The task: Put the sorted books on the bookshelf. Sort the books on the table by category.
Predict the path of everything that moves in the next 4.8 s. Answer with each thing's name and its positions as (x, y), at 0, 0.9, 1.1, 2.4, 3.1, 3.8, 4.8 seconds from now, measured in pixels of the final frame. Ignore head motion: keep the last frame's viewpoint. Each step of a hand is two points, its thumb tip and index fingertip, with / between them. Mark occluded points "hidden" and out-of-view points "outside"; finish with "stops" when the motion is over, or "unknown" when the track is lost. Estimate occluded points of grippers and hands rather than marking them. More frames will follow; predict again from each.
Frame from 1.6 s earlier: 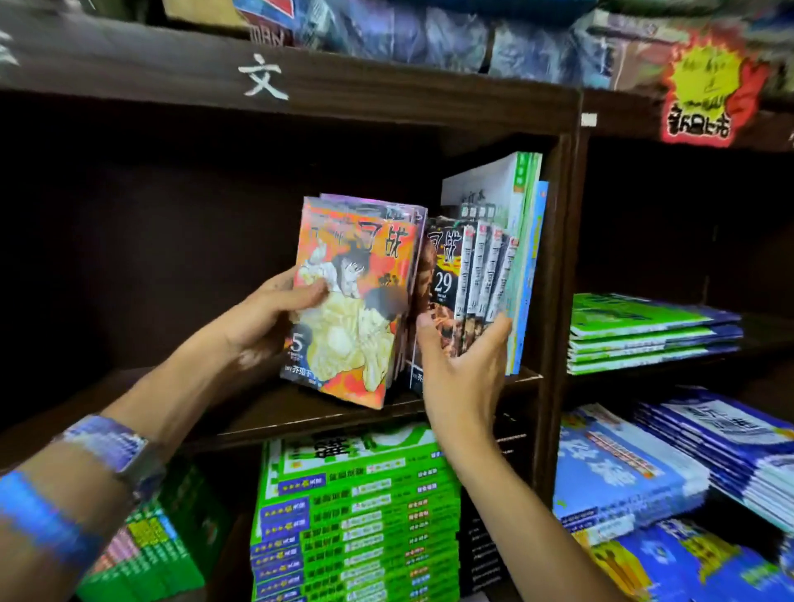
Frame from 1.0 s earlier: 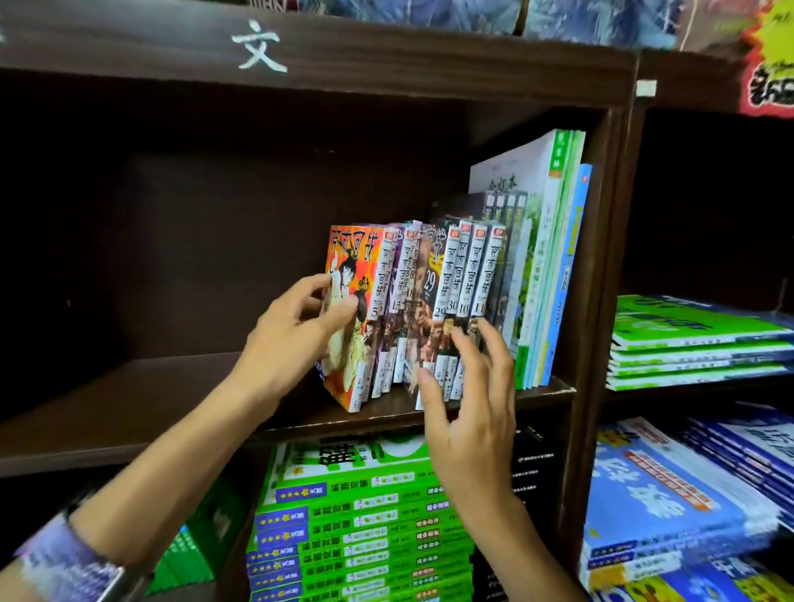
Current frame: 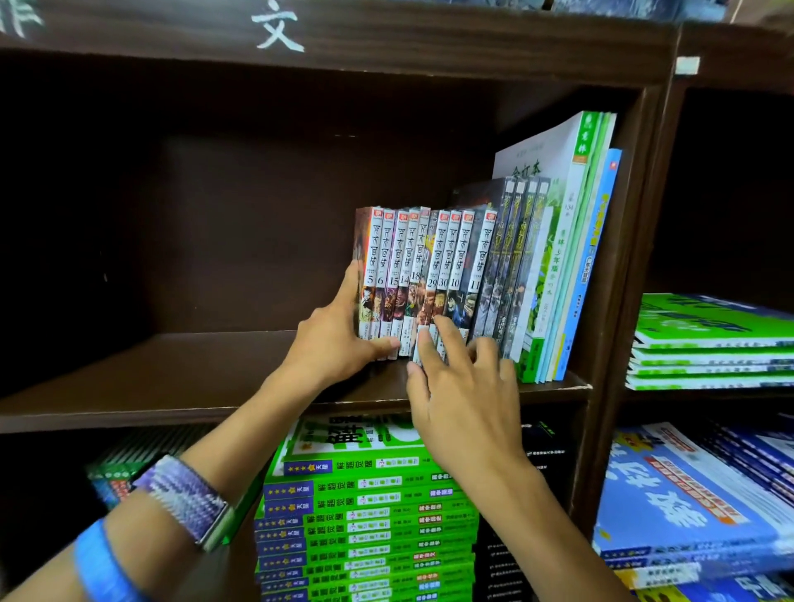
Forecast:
bunch of white-spined manga volumes: (391, 281) (391, 278) (392, 278) (358, 298) hidden hidden hidden
single manga volume with orange cover: (368, 281) (368, 275) (368, 276) (333, 296) hidden hidden hidden
left hand: (400, 336)/(367, 248) (421, 334)/(363, 292) (408, 329)/(373, 293) (381, 444)/(381, 393) unknown
right hand: (416, 366)/(432, 344) (423, 365)/(435, 342) (422, 369)/(427, 344) outside unknown

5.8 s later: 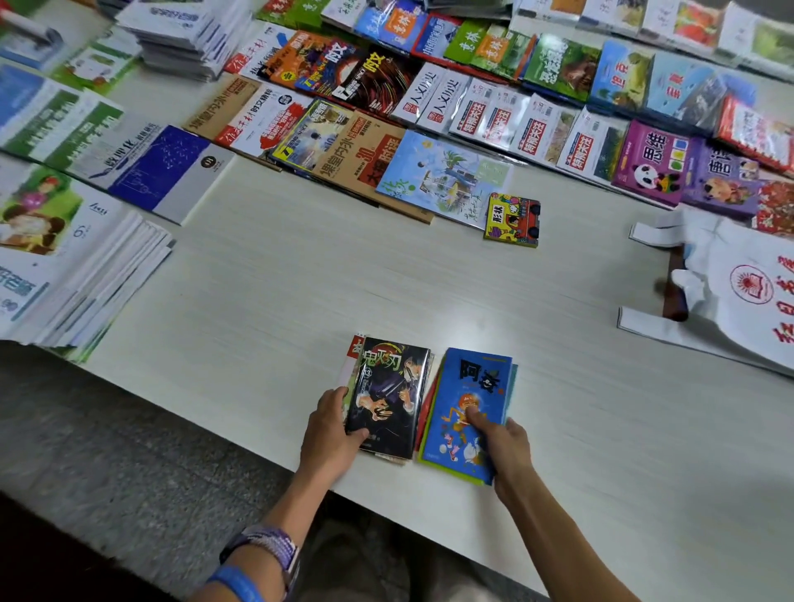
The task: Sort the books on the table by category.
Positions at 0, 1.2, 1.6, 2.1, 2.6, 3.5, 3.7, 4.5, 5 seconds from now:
stack of thin books with blue cover and white back: (468, 413) (399, 402) (426, 425) (392, 377) (397, 413) (443, 423) (444, 422) (456, 416) (434, 434)
stack of comic books with black cover: (387, 397) (348, 375) (348, 375) (348, 375) (356, 376) (388, 403) (389, 403) (385, 393) (377, 410)
left hand: (367, 429)/(343, 387) (391, 419)/(357, 390) (413, 436)/(393, 417) (404, 413)/(384, 370) (355, 398)/(325, 370) (381, 403)/(380, 407) (387, 413)/(381, 406) (370, 426)/(358, 402) (334, 427)/(344, 412)
right hand: (464, 413)/(467, 416) (403, 411)/(412, 402) (450, 431)/(444, 421) (393, 386)/(394, 369) (415, 397)/(419, 387) (443, 404)/(427, 410) (444, 404)/(427, 409) (457, 403)/(446, 394) (438, 418)/(433, 410)

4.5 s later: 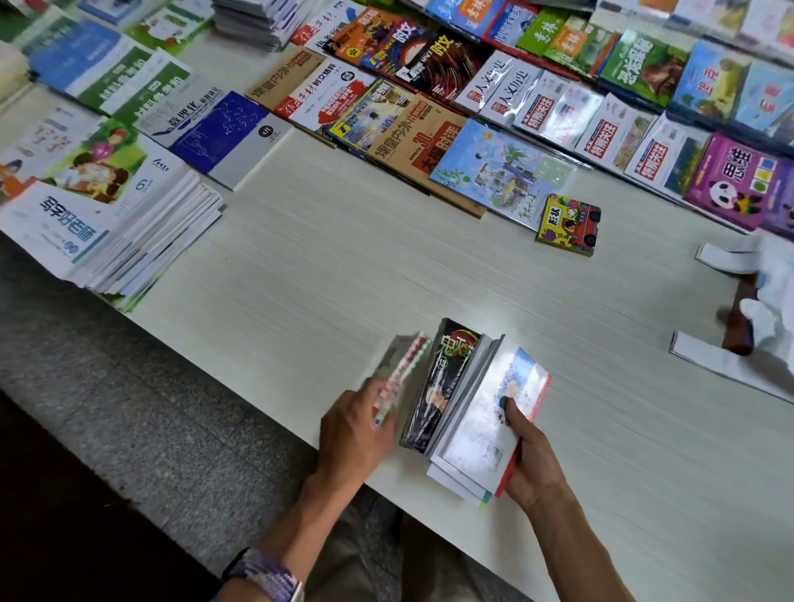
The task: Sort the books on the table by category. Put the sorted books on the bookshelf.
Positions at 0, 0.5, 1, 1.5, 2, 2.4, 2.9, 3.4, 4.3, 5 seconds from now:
stack of thin books with blue cover and white back: (493, 420) (465, 433) (423, 435) (433, 420) (443, 418) (379, 415) outside hidden hidden hidden
stack of comic books with black cover: (424, 385) (411, 401) (385, 399) (399, 374) (435, 386) (361, 374) outside hidden hidden hidden
left hand: (402, 416)/(392, 390) (363, 410)/(374, 398) (414, 419)/(386, 408) (413, 424)/(397, 388) (430, 440)/(405, 367) (357, 449)/(328, 382) outside unknown
right hand: (496, 406)/(479, 395) (471, 418)/(463, 409) (426, 419)/(440, 415) (427, 411)/(447, 385) (435, 433)/(459, 381) (362, 449)/(384, 379) outside unknown

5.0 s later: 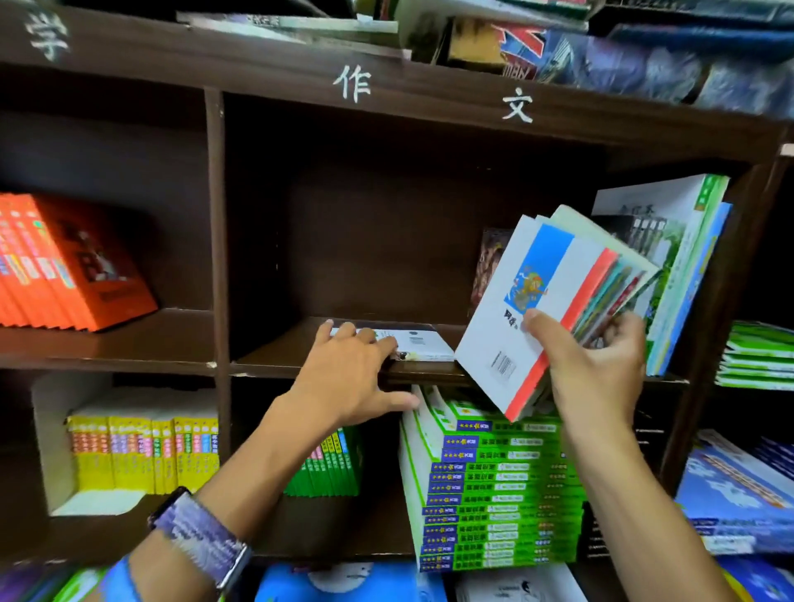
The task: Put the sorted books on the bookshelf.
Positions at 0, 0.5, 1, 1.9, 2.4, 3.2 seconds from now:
stack of thin books with blue cover and white back: (536, 317) (551, 318) (631, 339) (485, 293) (469, 289) (460, 287)
stack of comic books with black cover: (608, 279) (628, 264) (719, 284) (526, 263) (499, 288) (492, 290)
single manga volume with orange cover: (397, 344) (422, 288) (515, 288) (521, 285) stops
left hand: (408, 393)/(392, 352) (398, 287)/(413, 237) (514, 275)/(508, 240) (472, 233)/(475, 245) (503, 302)/(489, 237) (459, 324)/(448, 273)
right hand: (530, 314)/(574, 312) (547, 319)/(585, 314) (630, 352)/(667, 333) (480, 274)/(536, 270) (466, 343)/(491, 329) (476, 351)/(482, 327)

